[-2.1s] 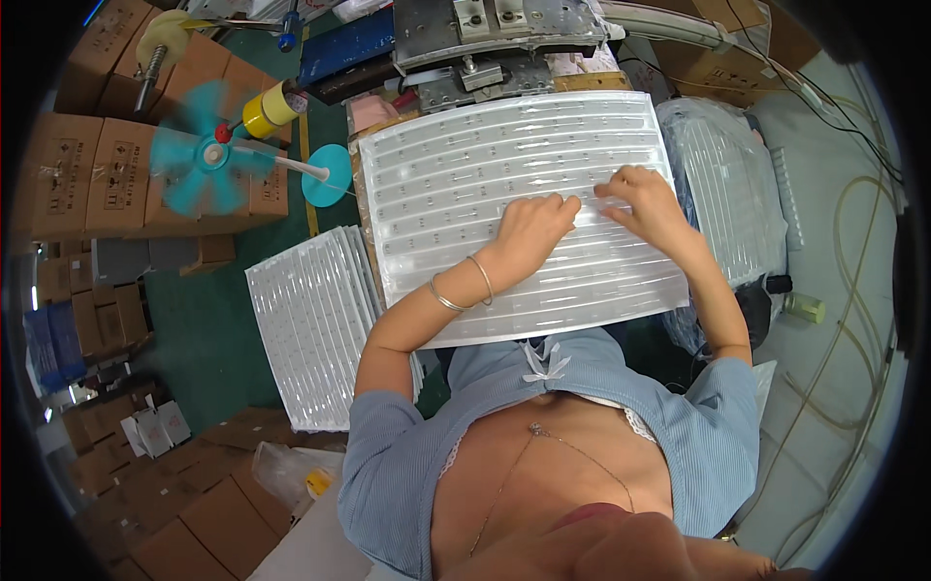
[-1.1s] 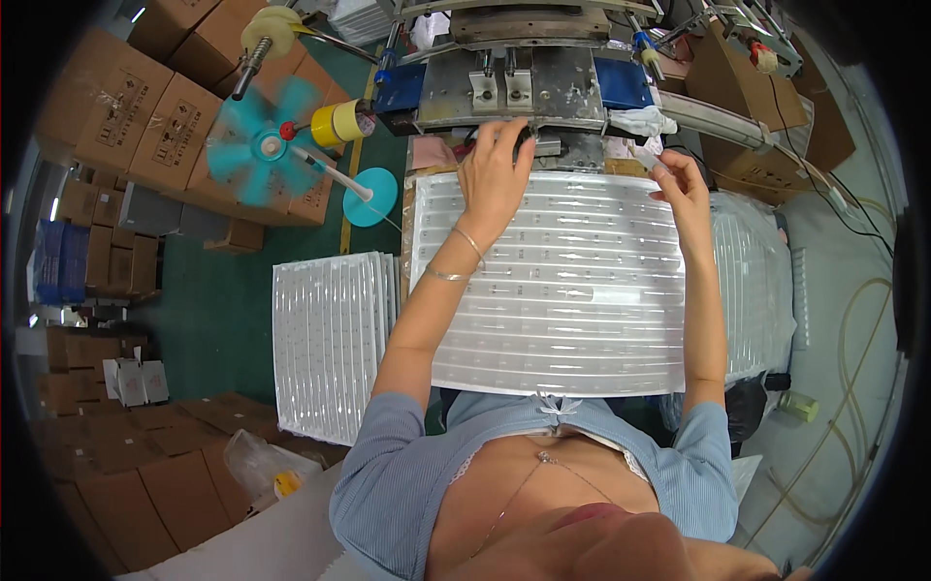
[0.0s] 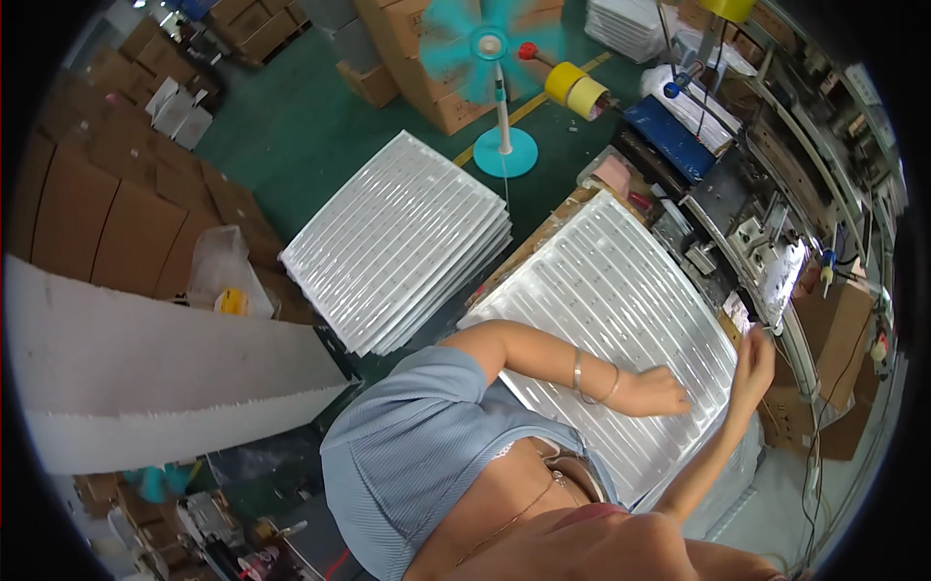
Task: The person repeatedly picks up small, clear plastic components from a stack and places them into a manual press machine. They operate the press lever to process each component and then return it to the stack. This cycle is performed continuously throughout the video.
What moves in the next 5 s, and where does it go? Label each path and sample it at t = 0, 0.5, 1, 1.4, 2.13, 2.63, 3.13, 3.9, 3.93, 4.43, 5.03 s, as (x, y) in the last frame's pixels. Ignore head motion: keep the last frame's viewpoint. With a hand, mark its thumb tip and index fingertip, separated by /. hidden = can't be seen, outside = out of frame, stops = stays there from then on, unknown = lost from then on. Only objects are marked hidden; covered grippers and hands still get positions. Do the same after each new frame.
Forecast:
small clear plastic component: hidden hidden hidden (755, 195) (691, 366) (676, 419) (685, 429) hidden hidden hidden hidden
small clear plastic component: hidden (670, 420) (742, 388) (768, 327) hidden hidden hidden (758, 204) (745, 197) (535, 247) (540, 270)
small clear plastic component: hidden hidden hidden hidden hidden (680, 434) (743, 415) (784, 258) (780, 244) hidden hidden
left hand: (661, 406)/(667, 399) (647, 402)/(658, 398) (684, 293)/(697, 283) (755, 235)/(756, 211) (682, 375)/(696, 363) (653, 416)/(669, 415) (662, 428)/(670, 430) (752, 216)/(755, 199) (740, 209)/(743, 192) (528, 248)/(533, 246) (535, 270)/(539, 262)
right hand: (744, 339)/(752, 332) (671, 427)/(672, 418) (745, 389)/(746, 386) (767, 334)/(773, 323) (774, 270)/(790, 261) (678, 446)/(680, 438) (743, 419)/(745, 416) (775, 264)/(787, 255) (772, 249)/(785, 241) (777, 278)/(793, 273) (738, 412)/(746, 406)

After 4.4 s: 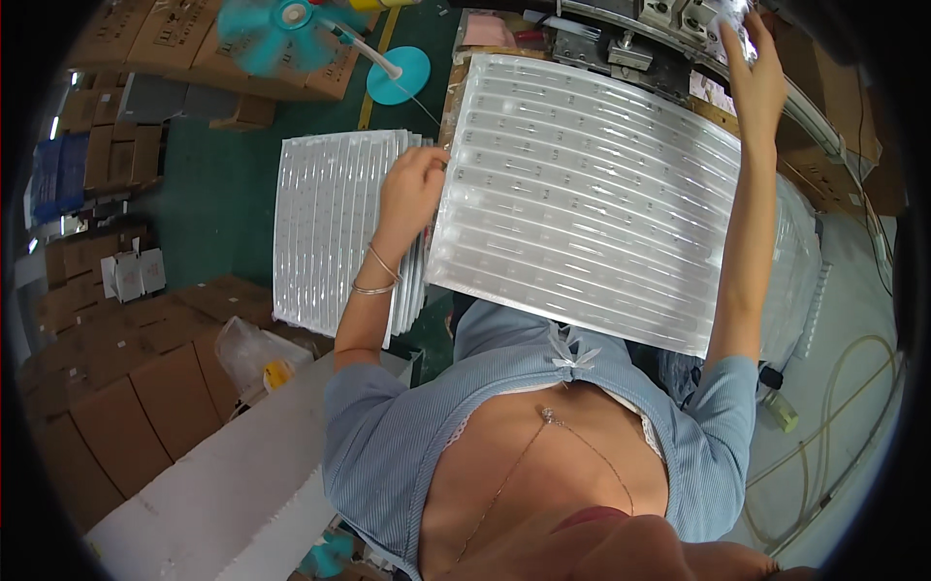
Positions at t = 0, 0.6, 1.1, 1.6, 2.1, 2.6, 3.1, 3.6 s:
small clear plastic component: (442, 160) (467, 175) hidden hidden hidden hidden hidden hidden
small clear plastic component: hidden hidden hidden hidden outside (507, 91) (474, 170) (480, 190)
small clear plastic component: hidden hidden (488, 199) (622, 125) (751, 50) hidden hidden hidden
small clear plastic component: hidden hidden hidden hidden hidden hidden (530, 206) (600, 194)
left hand: (436, 167)/(441, 160) (460, 180)/(461, 168) (449, 170)/(452, 144) (492, 108)/(505, 82) (685, 4)/outside (516, 110)/(511, 80) (467, 181)/(474, 159) (467, 207)/(478, 187)
right hand: (727, 33)/(743, 20) (771, 209)/(776, 197) (505, 208)/(495, 193) (613, 137)/(622, 129) (744, 57)/(755, 47) outside (539, 221)/(538, 205) (604, 206)/(613, 196)

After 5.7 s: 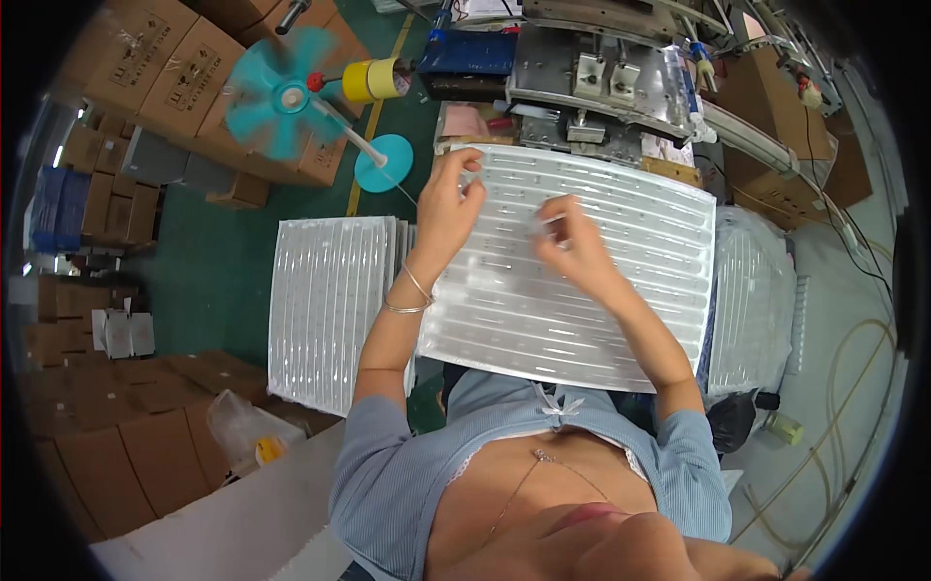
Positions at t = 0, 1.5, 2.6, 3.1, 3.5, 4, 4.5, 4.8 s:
small clear plastic component: (543, 225) hidden hidden (607, 25) (548, 125) (481, 184) (557, 201) (534, 182)
small clear plastic component: hidden hidden (665, 193) (678, 98) (620, 39) hidden hidden hidden
small clear plastic component: hidden hidden hidden hidden hidden (567, 281) (599, 214) (625, 195)
left hand: (475, 182)/(476, 158) (484, 280)/(492, 262) (515, 248)/(523, 222) (623, 54)/(609, 39) (553, 136)/(549, 110) (459, 179)/(480, 168) (547, 200)/(564, 187) (532, 189)/(547, 176)
right hand: (532, 247)/(538, 222) (615, 148)/(622, 120) (668, 204)/(666, 189) (673, 108)/(680, 93) (620, 48)/(627, 34) (574, 290)/(576, 269) (600, 227)/(609, 214) (624, 207)/(623, 191)

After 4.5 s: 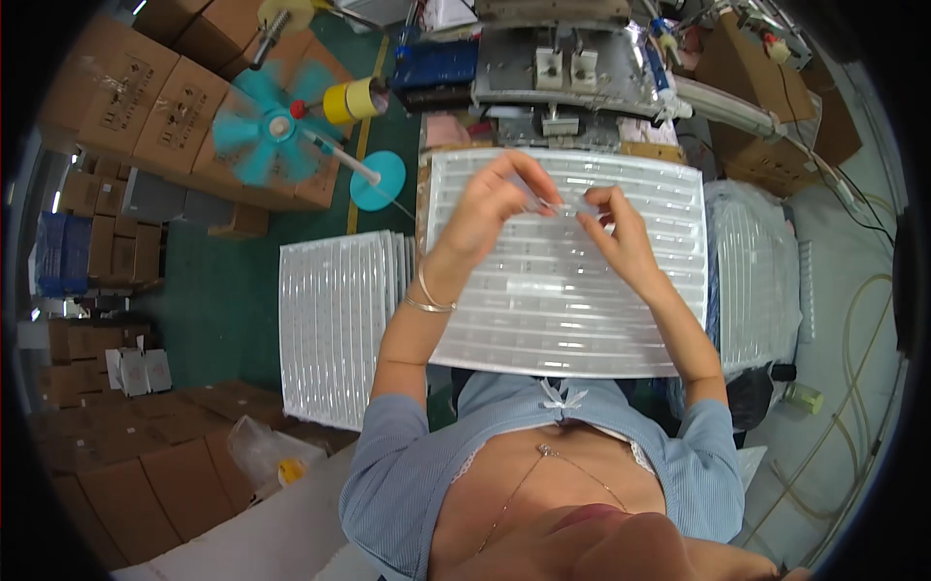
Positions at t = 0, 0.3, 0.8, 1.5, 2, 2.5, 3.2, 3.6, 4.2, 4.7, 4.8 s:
small clear plastic component: (531, 195) (512, 180) hidden hidden hidden hidden hidden hidden hidden hidden hidden
small clear plastic component: hidden hidden (555, 16) (538, 269) (543, 269) hidden hidden hidden hidden hidden hidden
small clear plastic component: (580, 203) (604, 181) (651, 96) hidden hidden hidden (567, 50) (535, 152) (578, 275) hidden hidden
small clear plastic component: hidden hidden hidden hidden (609, 250) (662, 188) (587, 40) hidden hidden hidden hidden
small clear plastic component: hidden hidden hidden hidden hidden hidden hidden hidden (613, 271) (669, 185) (672, 173)
left hand: (520, 196)/(535, 180) (510, 187)/(524, 172) (581, 55)/(566, 33) (533, 276)/(533, 256) (533, 288)/(551, 269) (542, 290)/(559, 261) (571, 64)/(563, 46) (549, 164)/(536, 141) (570, 298)/(581, 280) (558, 262)/(566, 238) (538, 211)/(539, 187)
right hand: (583, 216)/(590, 201) (605, 193)/(601, 177) (644, 102)/(650, 91) (625, 142)/(633, 120) (607, 262)/(613, 246) (667, 196)/(664, 180) (587, 49)/(590, 37) (608, 61)/(620, 42) (617, 279)/(623, 266) (672, 191)/(667, 177) (673, 180)/(667, 164)

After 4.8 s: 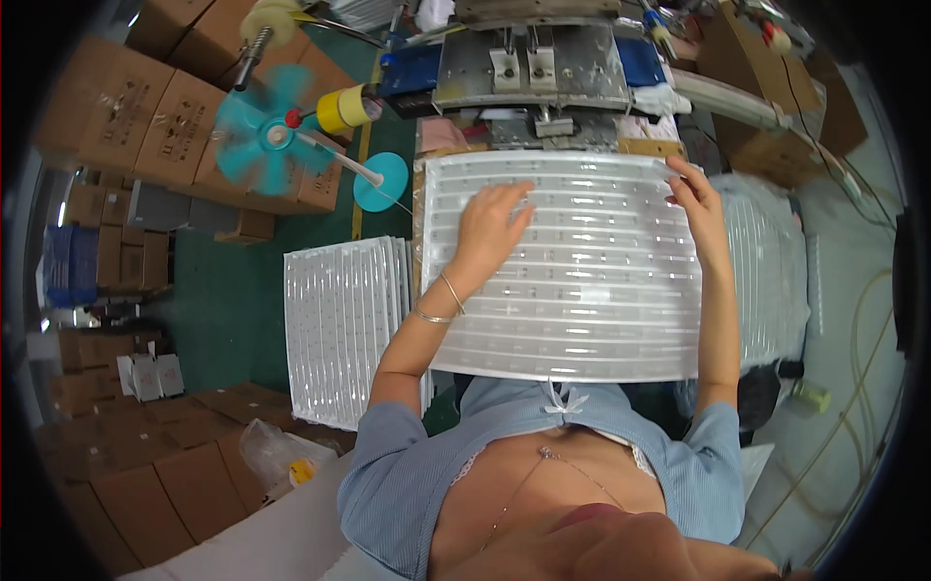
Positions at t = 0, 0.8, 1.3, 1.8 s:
small clear plastic component: hidden (527, 100) (533, 203) (532, 262)
small clear plastic component: (669, 171) (564, 26) hidden hidden
left hand: (533, 216)/(532, 191) (537, 110)/(526, 91) (546, 208)/(537, 204) (523, 266)/(539, 259)
right hand: (671, 179)/(664, 162) (565, 33)/(567, 19) (640, 248)/(644, 224) (623, 297)/(627, 281)

